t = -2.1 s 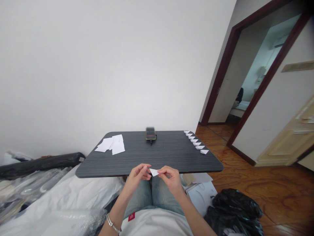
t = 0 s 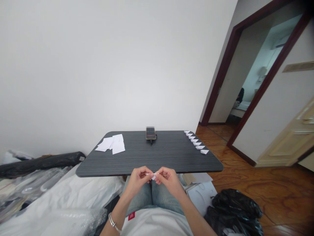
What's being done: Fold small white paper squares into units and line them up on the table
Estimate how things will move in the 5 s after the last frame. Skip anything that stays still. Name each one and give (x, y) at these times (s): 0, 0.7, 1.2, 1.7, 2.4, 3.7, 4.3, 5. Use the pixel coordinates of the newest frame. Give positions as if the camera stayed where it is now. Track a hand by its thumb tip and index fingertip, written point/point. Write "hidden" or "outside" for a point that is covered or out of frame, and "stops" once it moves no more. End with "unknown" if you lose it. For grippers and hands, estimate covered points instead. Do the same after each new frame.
small white folded paper: (154, 176) (154, 174) (155, 177) (155, 168) (152, 168) (156, 173) stops
left hand: (155, 175)/(154, 178) (152, 170)/(151, 176) (156, 172)/(154, 178) (148, 166)/(152, 171) (152, 169)/(152, 172) (155, 172)/(152, 173) (157, 174)/(156, 169) (154, 172)/(154, 172)
right hand: (155, 174)/(155, 178) (156, 172)/(157, 176) (156, 172)/(157, 178) (159, 169)/(160, 176) (155, 173)/(154, 179) (156, 174)/(156, 174) (156, 173)/(155, 171) (159, 172)/(158, 175)

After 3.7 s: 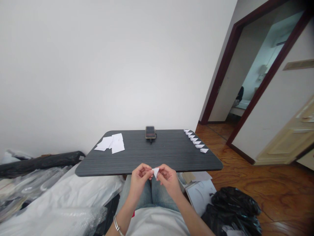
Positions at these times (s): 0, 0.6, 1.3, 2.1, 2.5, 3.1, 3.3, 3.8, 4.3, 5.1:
small white folded paper: (156, 172) (155, 169) (156, 170) (153, 173) (153, 175) (153, 175) (152, 174) (152, 175) (153, 171) (161, 166)
left hand: (155, 171)/(152, 172) (156, 173)/(156, 168) (153, 171)/(154, 171) (155, 171)/(153, 173) (153, 170)/(151, 175) (153, 170)/(152, 177) (152, 169)/(149, 176) (153, 169)/(150, 178) (152, 170)/(153, 173) (146, 167)/(149, 160)
right hand: (156, 173)/(156, 173) (156, 172)/(155, 170) (158, 171)/(157, 174) (155, 172)/(156, 177) (154, 173)/(156, 177) (153, 176)/(156, 183) (151, 177)/(153, 182) (150, 177)/(152, 184) (152, 174)/(154, 179) (161, 167)/(161, 175)

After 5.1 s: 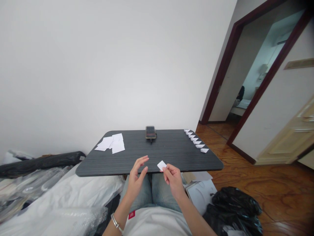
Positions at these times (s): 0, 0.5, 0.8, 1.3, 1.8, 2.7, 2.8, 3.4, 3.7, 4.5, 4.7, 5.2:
small white folded paper: (161, 166) (157, 169) (153, 169) (155, 171) stops
left hand: (147, 167)/(150, 160) (153, 170)/(155, 172) (152, 168)/(154, 170) (154, 170)/(154, 172) (156, 173)/(156, 176) (157, 173)/(157, 177) (157, 174)/(158, 177) (157, 173)/(159, 176) (157, 173)/(158, 177) (155, 171)/(155, 173) (155, 170)/(154, 172) (153, 169)/(152, 171)
right hand: (161, 167)/(162, 174) (157, 171)/(158, 178) (157, 170)/(156, 170) (157, 170)/(157, 171) (158, 172)/(156, 175) (159, 174)/(156, 176) (159, 174)/(156, 176) (160, 173)/(157, 176) (159, 173)/(157, 176) (160, 171)/(159, 173) (159, 170)/(159, 172) (160, 168)/(159, 171)

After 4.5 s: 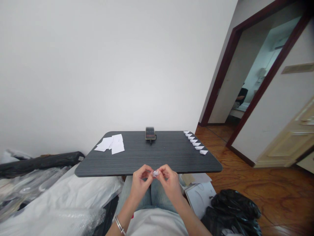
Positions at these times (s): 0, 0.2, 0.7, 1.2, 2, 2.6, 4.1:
left hand: (154, 173)/(154, 175) (153, 172)/(153, 174) (152, 171)/(151, 172) (155, 174)/(153, 170) (155, 172)/(151, 172) (155, 171)/(151, 165) (154, 171)/(151, 168)

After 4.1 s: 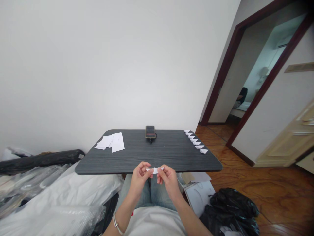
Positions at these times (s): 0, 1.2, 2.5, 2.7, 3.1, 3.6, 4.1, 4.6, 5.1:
left hand: (154, 170)/(150, 166) (154, 169)/(154, 170) (155, 170)/(156, 168) (155, 171)/(157, 172) (153, 172)/(155, 168) (155, 174)/(157, 173) stops
right hand: (157, 168)/(158, 175) (158, 167)/(157, 170) (161, 166)/(157, 162) (158, 168)/(156, 163) (158, 169)/(155, 167) (164, 171)/(159, 170) (163, 171)/(159, 170) stops

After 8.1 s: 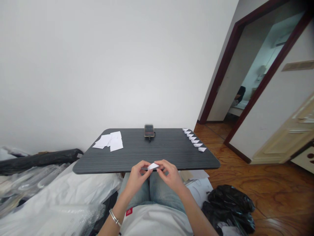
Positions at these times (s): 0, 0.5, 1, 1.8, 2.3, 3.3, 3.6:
small white folded paper: (153, 167) (152, 173) (153, 174) (155, 168) (155, 171) (157, 167) (158, 168)
left hand: (152, 170)/(153, 168) (153, 169)/(153, 176) (153, 170)/(153, 177) (154, 169)/(153, 165) (156, 176)/(156, 161) (154, 174)/(156, 166) (153, 174)/(157, 170)
right hand: (159, 169)/(154, 165) (157, 169)/(153, 168) (157, 169)/(154, 170) (158, 164)/(157, 167) (158, 164)/(155, 167) (162, 164)/(161, 164) (161, 166)/(160, 166)

